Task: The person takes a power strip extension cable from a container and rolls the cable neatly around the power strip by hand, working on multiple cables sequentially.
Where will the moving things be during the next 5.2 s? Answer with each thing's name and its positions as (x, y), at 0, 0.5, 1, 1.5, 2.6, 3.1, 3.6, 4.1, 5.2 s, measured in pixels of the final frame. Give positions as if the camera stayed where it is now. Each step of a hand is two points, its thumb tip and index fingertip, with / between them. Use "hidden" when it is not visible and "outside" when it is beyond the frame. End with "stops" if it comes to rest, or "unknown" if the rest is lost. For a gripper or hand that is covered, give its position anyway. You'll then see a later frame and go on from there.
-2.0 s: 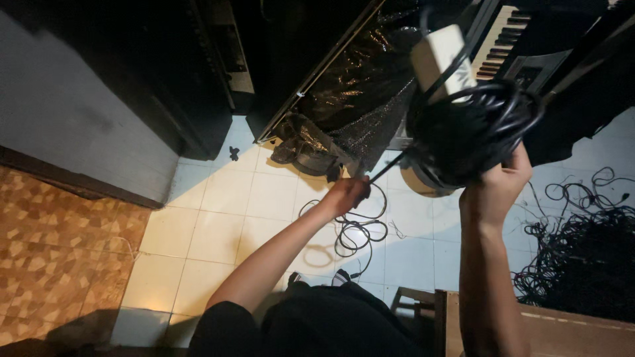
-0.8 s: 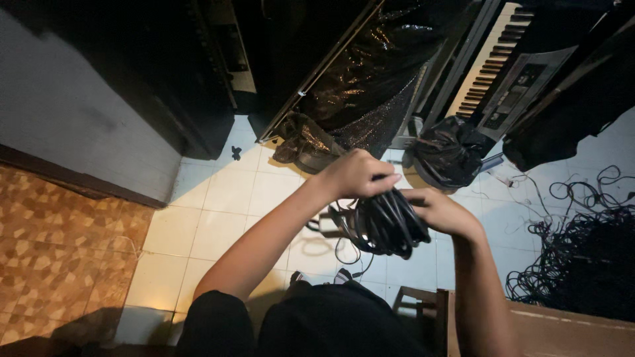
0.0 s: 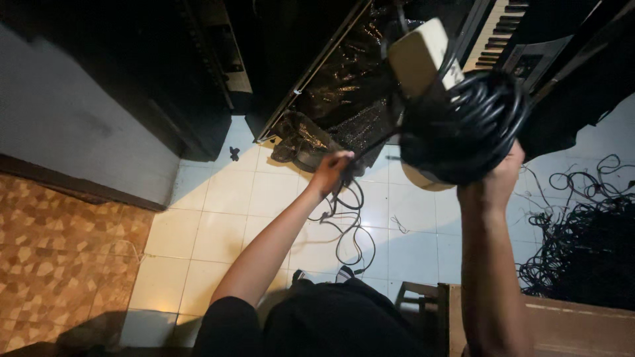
white power strip with black cable: (458, 121) (459, 107) (391, 187) (387, 222) (429, 132) (403, 188) (389, 230) (400, 231) (421, 168)
left hand: (347, 157)/(351, 161) (384, 184)/(386, 178) (366, 178)/(376, 165) (356, 155)/(360, 153) (362, 197)/(363, 192) (366, 201)/(366, 200) (366, 183)/(367, 184) (348, 151)/(342, 151) (397, 171)/(406, 164)
right hand: (477, 130)/(473, 121) (470, 130)/(465, 115) (402, 180)/(401, 168) (403, 211)/(394, 213) (444, 141)/(439, 143) (410, 179)/(411, 173) (403, 219)/(394, 217) (418, 214)/(419, 218) (451, 172)/(446, 175)

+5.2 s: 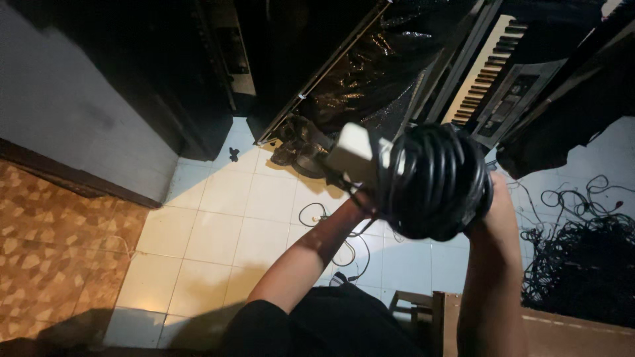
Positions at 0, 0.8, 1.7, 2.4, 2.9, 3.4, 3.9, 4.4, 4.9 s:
white power strip with black cable: (427, 179) (427, 164) (398, 222) (449, 163) (440, 166) (415, 188) (390, 229) (424, 179) (428, 163)
left hand: (401, 181)/(411, 174) (378, 195)/(370, 192) (397, 161)/(388, 160) (353, 186)/(355, 200) (365, 211)/(361, 210) (392, 198)/(373, 195) (387, 145)/(382, 151) (367, 159)/(366, 177) (370, 217)/(364, 205)
right hand: (458, 185)/(453, 188) (441, 168)/(435, 168) (417, 219)/(413, 217) (479, 175)/(468, 158) (458, 181)/(451, 177) (424, 196)/(424, 194) (413, 226)/(410, 228) (464, 180)/(455, 166) (447, 170)/(439, 174)

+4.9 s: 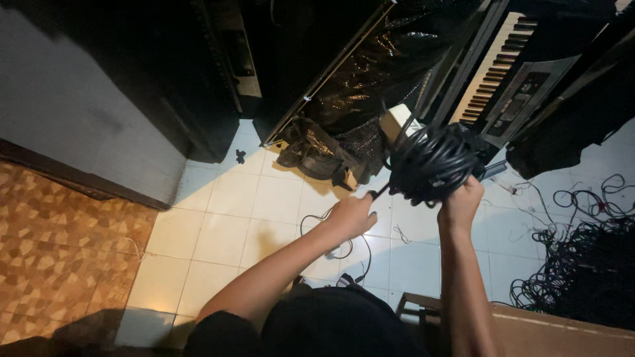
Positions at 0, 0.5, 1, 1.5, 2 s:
white power strip with black cable: (431, 162) (398, 173) (398, 201) (412, 200) (533, 290)
left hand: (372, 216)/(366, 204) (380, 204)/(380, 205) (407, 208)/(418, 183) (432, 191)/(416, 149) (560, 301)/(587, 260)
right hand: (450, 168)/(442, 173) (415, 172)/(416, 173) (416, 192)/(410, 191) (430, 195)/(425, 192) (548, 311)/(546, 301)

